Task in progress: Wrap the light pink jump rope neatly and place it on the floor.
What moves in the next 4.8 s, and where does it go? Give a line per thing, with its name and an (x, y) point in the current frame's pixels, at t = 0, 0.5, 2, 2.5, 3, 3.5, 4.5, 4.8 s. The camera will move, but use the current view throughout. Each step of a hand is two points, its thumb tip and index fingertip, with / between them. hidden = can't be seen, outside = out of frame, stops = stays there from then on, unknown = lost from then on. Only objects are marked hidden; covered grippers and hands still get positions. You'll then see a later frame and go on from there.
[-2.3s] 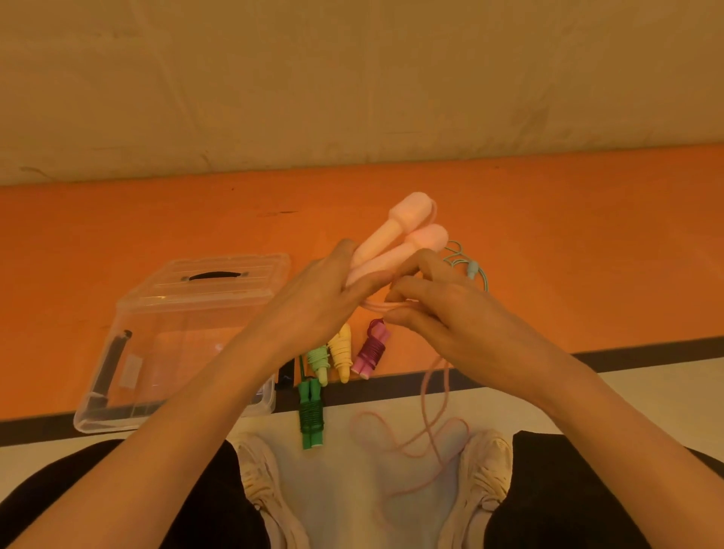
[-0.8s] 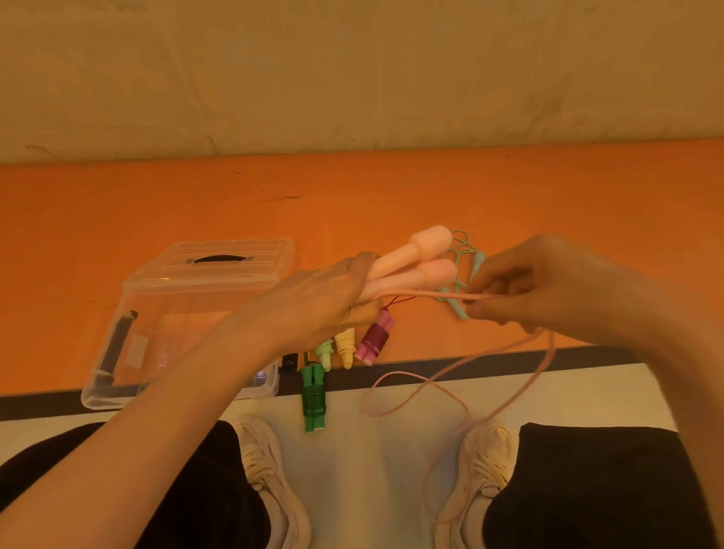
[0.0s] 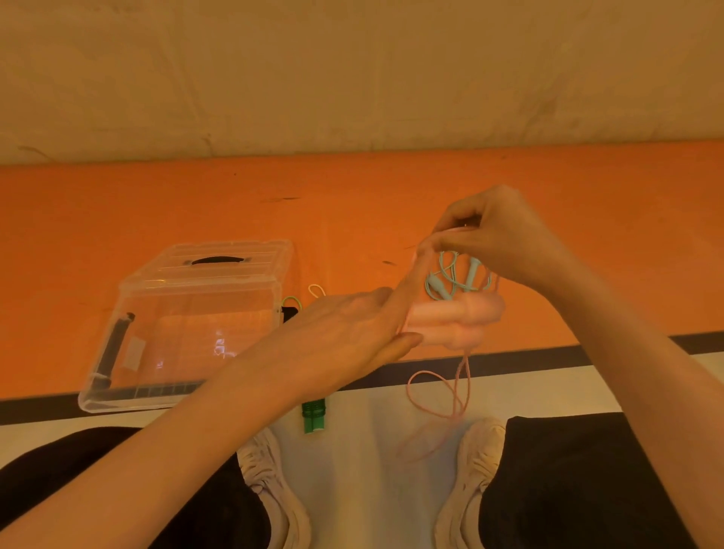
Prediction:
light pink jump rope: (428, 324) (430, 356) (417, 313) (408, 338) (379, 309) (372, 282) (346, 251) (351, 264)
left hand: (434, 337)/(447, 248) (431, 380)/(430, 331) (410, 348)/(409, 296) (407, 377)/(415, 322) (372, 343)/(381, 300) (377, 318)/(381, 279) (356, 273)/(347, 237) (363, 282)/(362, 251)
right hand: (415, 246)/(427, 248) (420, 257)/(424, 257) (434, 242)/(430, 250) (462, 253)/(460, 264) (489, 241)/(468, 246) (484, 228)/(468, 241) (415, 359)/(413, 385) (404, 357)/(414, 382)

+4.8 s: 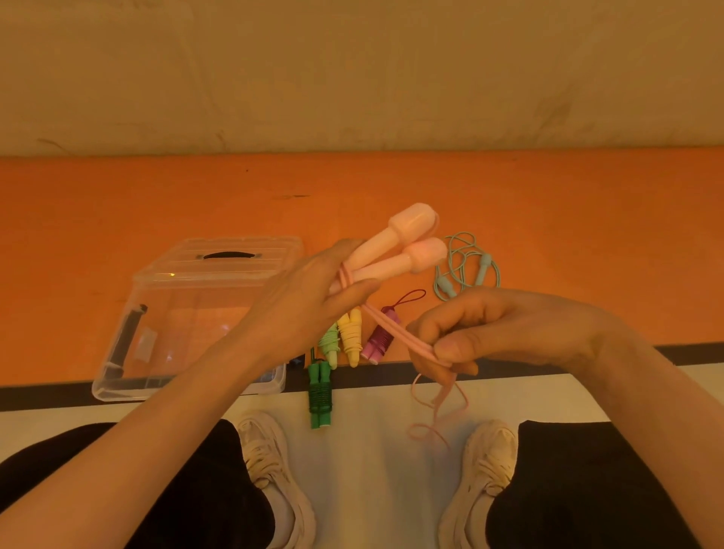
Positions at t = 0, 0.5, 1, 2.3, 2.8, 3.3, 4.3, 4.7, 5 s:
light pink jump rope: (370, 261) (379, 265) (387, 269) (395, 291) (395, 299) (359, 260) (415, 350) (409, 370) (387, 352)
left hand: (381, 280)/(379, 249) (388, 284)/(389, 240) (392, 275)/(388, 264) unknown
right hand: (424, 355)/(432, 380) (453, 301)/(461, 330) (464, 304)/(472, 333) (447, 270)/(438, 281) (446, 256)/(432, 265) (438, 310)/(409, 310) (444, 195)/(445, 204) (442, 213)/(443, 239) (455, 225)/(460, 250)

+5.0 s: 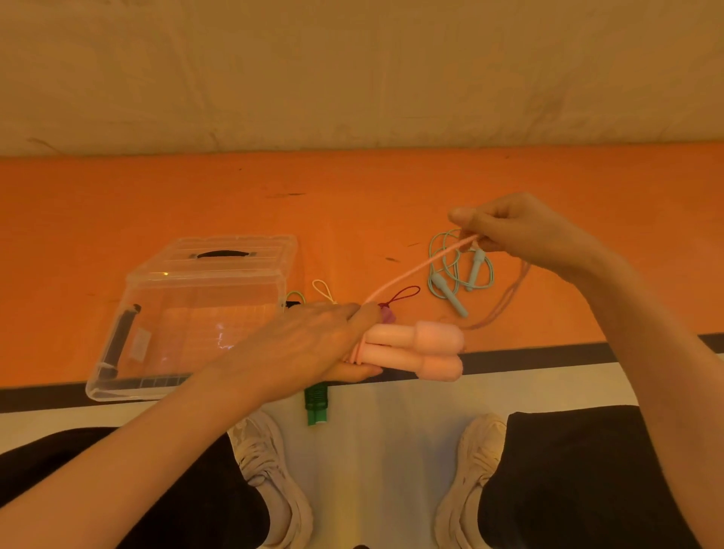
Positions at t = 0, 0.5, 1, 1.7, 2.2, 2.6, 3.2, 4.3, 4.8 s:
light pink jump rope: (379, 345) (370, 328) (434, 398) (326, 209) (334, 220) (346, 241) (331, 232) (338, 253) (406, 325)
left hand: (391, 368)/(383, 330) (372, 363)/(374, 309) (436, 432)/(434, 379) (345, 228)/(325, 209) (346, 240)/(333, 184) (372, 295)/(345, 201) (335, 258)/(322, 202) (347, 268)/(338, 208) (399, 342)/(400, 263)
right hand: (445, 219)/(451, 244) (486, 226)/(473, 232) (456, 220)/(450, 214) (439, 301)/(432, 302) (429, 344)/(409, 343) (449, 311)/(423, 311) (480, 310)/(471, 301) (513, 225)/(505, 250) (463, 175)/(465, 194)

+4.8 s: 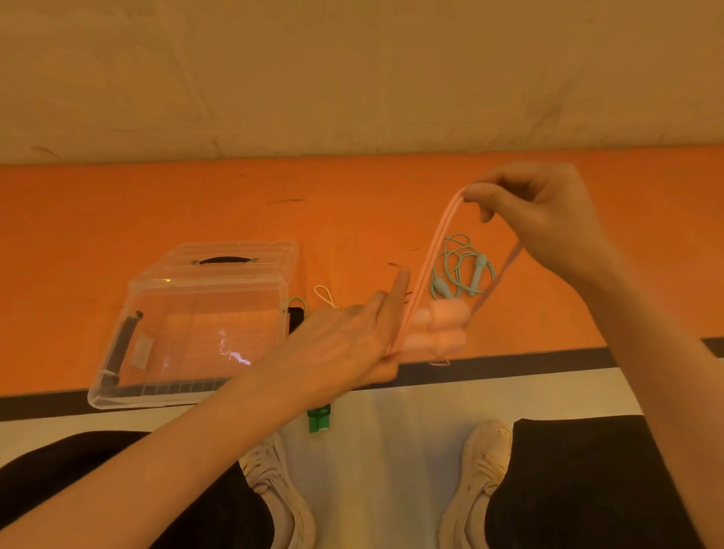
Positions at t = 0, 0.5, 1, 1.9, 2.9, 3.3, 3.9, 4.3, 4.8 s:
light pink jump rope: (409, 333) (437, 360) (434, 349) (385, 302) (350, 242) (347, 245) (361, 259) (367, 267) (334, 233)
left hand: (402, 350)/(403, 270) (429, 380)/(453, 322) (436, 373)/(439, 316) (388, 332)/(395, 267) (371, 268)/(356, 221) (376, 270)/(353, 218) (386, 298)/(362, 243) (396, 311)/(353, 254) (345, 263)/(322, 221)
right hand: (465, 183)/(467, 201) (448, 212)/(447, 227) (444, 222)/(451, 242) (484, 242)/(474, 234) (453, 288)/(452, 295) (423, 379)/(421, 395) (447, 349)/(442, 377) (443, 326)/(439, 360) (424, 353)/(401, 320)

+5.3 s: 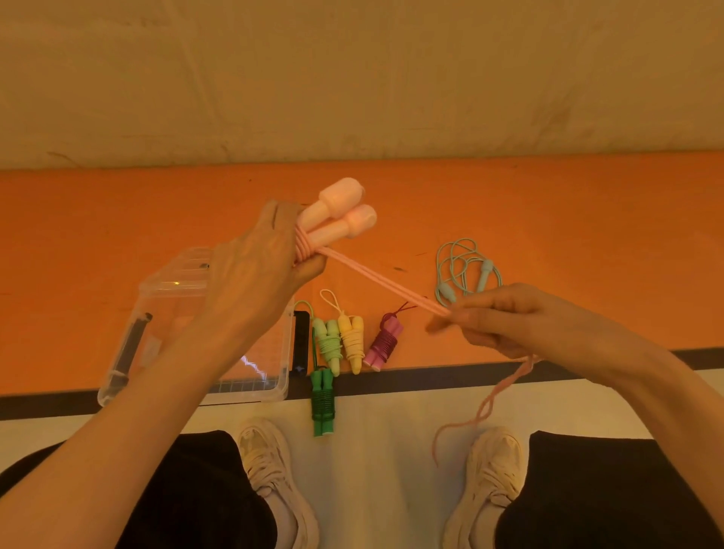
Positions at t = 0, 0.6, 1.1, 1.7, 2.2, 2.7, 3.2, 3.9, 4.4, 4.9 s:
light pink jump rope: (315, 231) (316, 236) (373, 295) (417, 347) (424, 349) (425, 346) (396, 315) (348, 249) (357, 258) (313, 231)
left hand: (325, 253)/(299, 216) (323, 261)/(302, 224) (382, 315)/(369, 278) (429, 372)/(423, 279) (433, 370)/(439, 318) (436, 374)/(444, 315) (415, 344)/(409, 276) (374, 273)/(349, 226) (366, 292)/(359, 229) (328, 257)/(305, 210)
right hand: (451, 316)/(427, 327) (455, 323)/(453, 314) (480, 209)/(472, 221) (438, 215)/(437, 223) (441, 228)/(451, 239) (463, 227)/(465, 234) (474, 239)/(466, 242) (442, 327)/(442, 344) (415, 340)/(405, 358) (421, 345)/(408, 310)

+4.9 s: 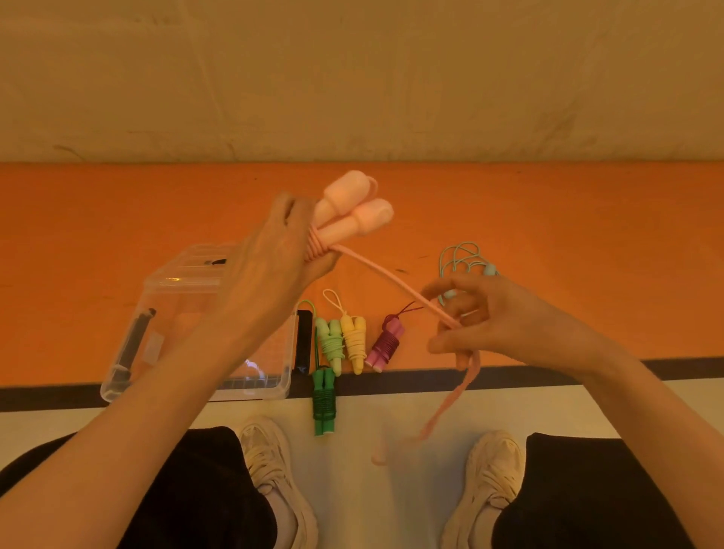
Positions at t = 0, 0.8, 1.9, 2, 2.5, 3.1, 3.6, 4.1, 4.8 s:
light pink jump rope: (325, 230) (375, 310) (417, 329) (414, 327) (377, 274) (360, 258) (350, 252) (338, 244) (354, 275)
left hand: (339, 256)/(317, 210) (391, 326)/(399, 269) (433, 364)/(436, 298) (427, 359)/(428, 295) (402, 298)/(385, 244) (381, 281)/(358, 229) (370, 276)/(353, 213) (359, 263)/(335, 216) (372, 293)/(360, 251)
right hand: (430, 345)/(417, 311) (473, 205)/(467, 206) (441, 236)/(443, 230) (449, 236)/(454, 226) (473, 245)/(469, 253) (444, 359)/(438, 360) (443, 335)/(432, 343) (434, 307)/(410, 304) (471, 229)/(464, 221)

